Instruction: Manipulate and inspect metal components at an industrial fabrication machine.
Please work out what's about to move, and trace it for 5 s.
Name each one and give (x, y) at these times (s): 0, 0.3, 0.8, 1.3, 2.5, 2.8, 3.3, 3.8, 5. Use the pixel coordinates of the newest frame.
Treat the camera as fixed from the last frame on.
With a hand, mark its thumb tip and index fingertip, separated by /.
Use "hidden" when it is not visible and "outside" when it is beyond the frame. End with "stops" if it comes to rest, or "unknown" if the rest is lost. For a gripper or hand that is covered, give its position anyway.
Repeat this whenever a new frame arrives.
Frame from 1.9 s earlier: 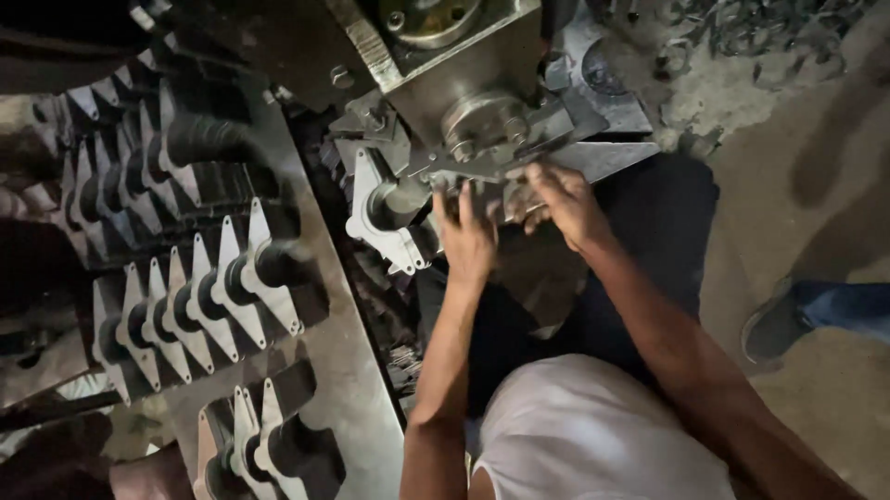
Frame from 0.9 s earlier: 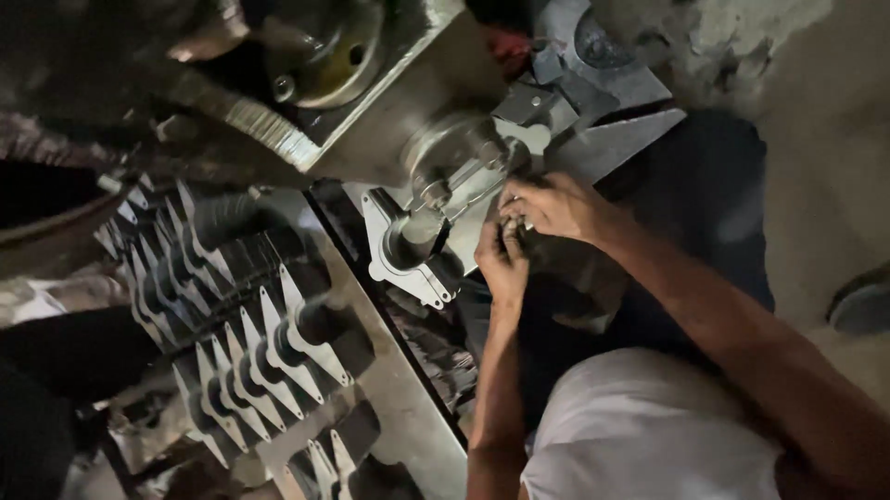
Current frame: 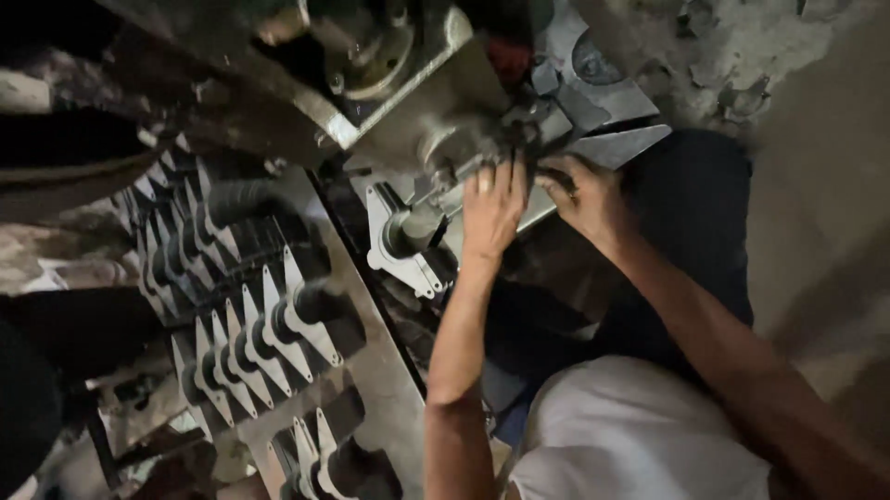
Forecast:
flat metal yoke plate: (517, 156) (487, 159) (504, 164) (502, 157) hidden hidden hidden hidden hidden
flat metal yoke plate: (384, 253) (384, 253) (384, 253) (382, 226) (469, 204) (459, 202) (480, 182) (527, 156) (522, 138)
left hand: (513, 182)/(514, 154) (490, 201)/(465, 189) (473, 199)/(467, 199) (426, 236)/(392, 223) (485, 230)/(494, 235) (494, 233)/(495, 233) (468, 208)/(458, 186) (504, 219)/(501, 209) (513, 163)/(518, 132)
right hand: (541, 177)/(549, 154) (528, 181)/(531, 155) (540, 152)/(541, 145) (530, 154)/(539, 138) (508, 204)/(511, 222) (498, 205)/(500, 223) (528, 163)/(511, 163) (523, 207)/(511, 201) (538, 163)/(544, 141)

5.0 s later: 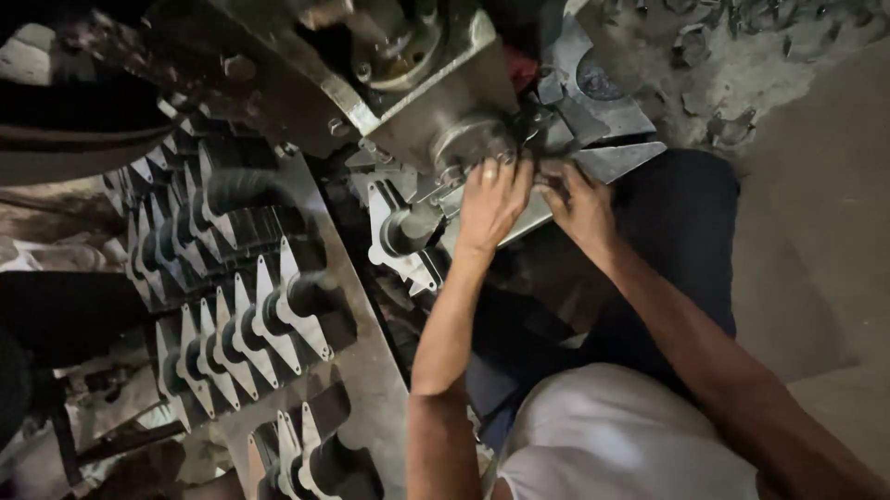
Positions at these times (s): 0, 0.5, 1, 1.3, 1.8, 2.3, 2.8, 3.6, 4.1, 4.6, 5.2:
flat metal yoke plate: (526, 158) (499, 172) (501, 178) (504, 177) hidden hidden hidden hidden hidden hidden hidden
flat metal yoke plate: (384, 247) (384, 247) (384, 247) (384, 247) (428, 256) (462, 211) (465, 216) (532, 163) (524, 162) (477, 166) (483, 183)
left hand: (515, 182)/(521, 153) (476, 215)/(466, 215) (474, 210)/(465, 211) (421, 253)/(370, 244) (425, 243)/(422, 251) (469, 224)/(486, 235) (485, 229)/(448, 214) (508, 226)/(510, 220) (513, 231)/(512, 218) (474, 208)/(443, 190) (461, 213)/(457, 215)
right hand: (539, 184)/(546, 163) (538, 178)/(542, 167) (532, 170)/(542, 161) (533, 175)/(545, 161) (609, 150)/(600, 151) (516, 221)/(514, 235) (532, 199)/(518, 211) (530, 216)/(512, 209) (521, 198)/(529, 153) (524, 198)/(526, 173) (530, 171)/(531, 164)

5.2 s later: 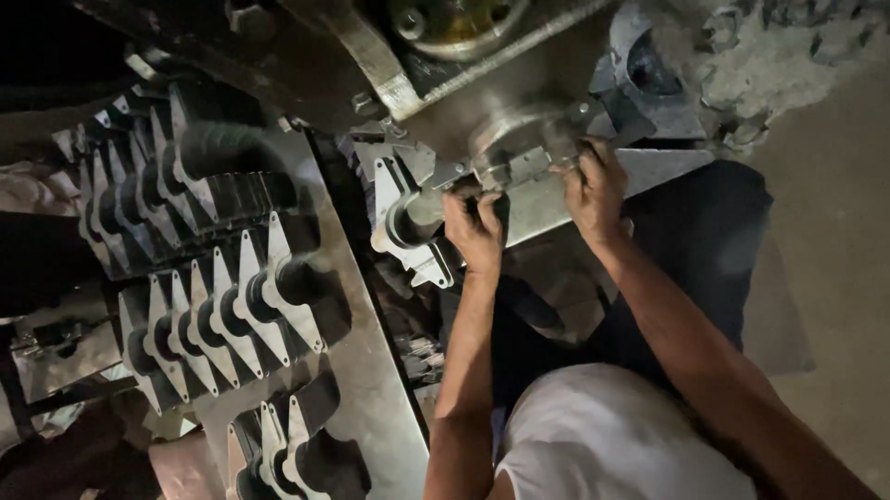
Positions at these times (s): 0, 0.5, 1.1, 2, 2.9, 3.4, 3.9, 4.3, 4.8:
flat metal yoke plate: (387, 235) (387, 235) (379, 237) (467, 184) (498, 182) (559, 148) (572, 155) (557, 146) (509, 160)
left hand: (483, 193)/(479, 194) (390, 221)/(365, 217) (370, 241)/(376, 246) (479, 211)/(480, 203) (479, 192)/(474, 175) (513, 216)/(512, 219) (524, 226)/(527, 208) (525, 182)/(512, 169) (487, 204)/(475, 205)
right hand: (562, 157)/(565, 150) (551, 162)/(562, 151) (533, 217)/(529, 230) (517, 192)/(513, 211) (560, 160)/(532, 151) (534, 204)/(525, 195) (539, 189)/(560, 144) (557, 178)/(575, 151) (555, 175)/(553, 165)

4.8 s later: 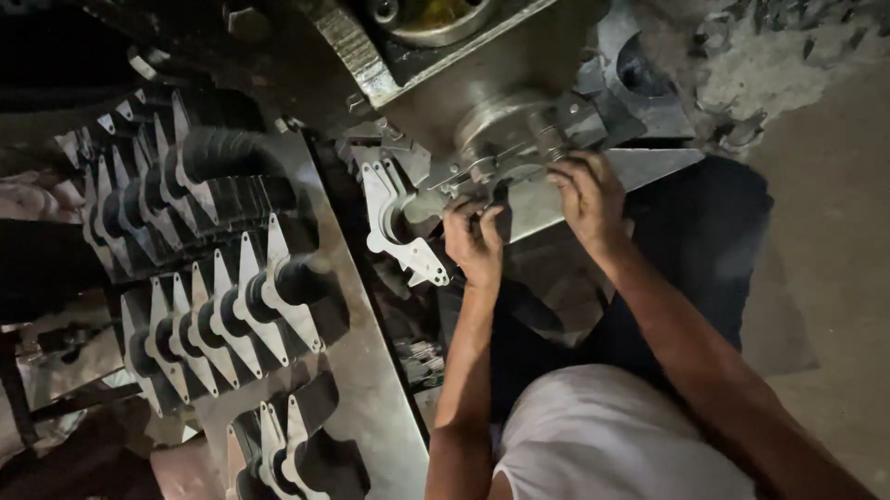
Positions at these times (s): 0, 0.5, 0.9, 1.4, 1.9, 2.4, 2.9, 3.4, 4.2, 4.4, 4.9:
flat metal yoke plate: (382, 236) (382, 236) (382, 236) (382, 236) (448, 238) (475, 187) (486, 180) (495, 187) (531, 160) (522, 168) (530, 163)
left hand: (491, 207)/(479, 209) (483, 201)/(481, 206) (481, 200)/(482, 201) (391, 233)/(366, 215) (443, 225)/(438, 232) (481, 214)/(495, 221) (495, 207)/(462, 188) (485, 208)/(491, 204) (502, 222)/(500, 221) (501, 222)/(497, 218) (512, 191)/(504, 177)
right hand: (557, 177)/(555, 167) (559, 170)/(555, 164) (561, 166)/(558, 159) (544, 167)/(557, 156) (566, 203)/(556, 203) (518, 203)/(512, 218) (549, 180)/(527, 193) (527, 230)/(519, 235) (513, 217)/(495, 206) (510, 205)/(513, 162) (537, 188)/(554, 156)

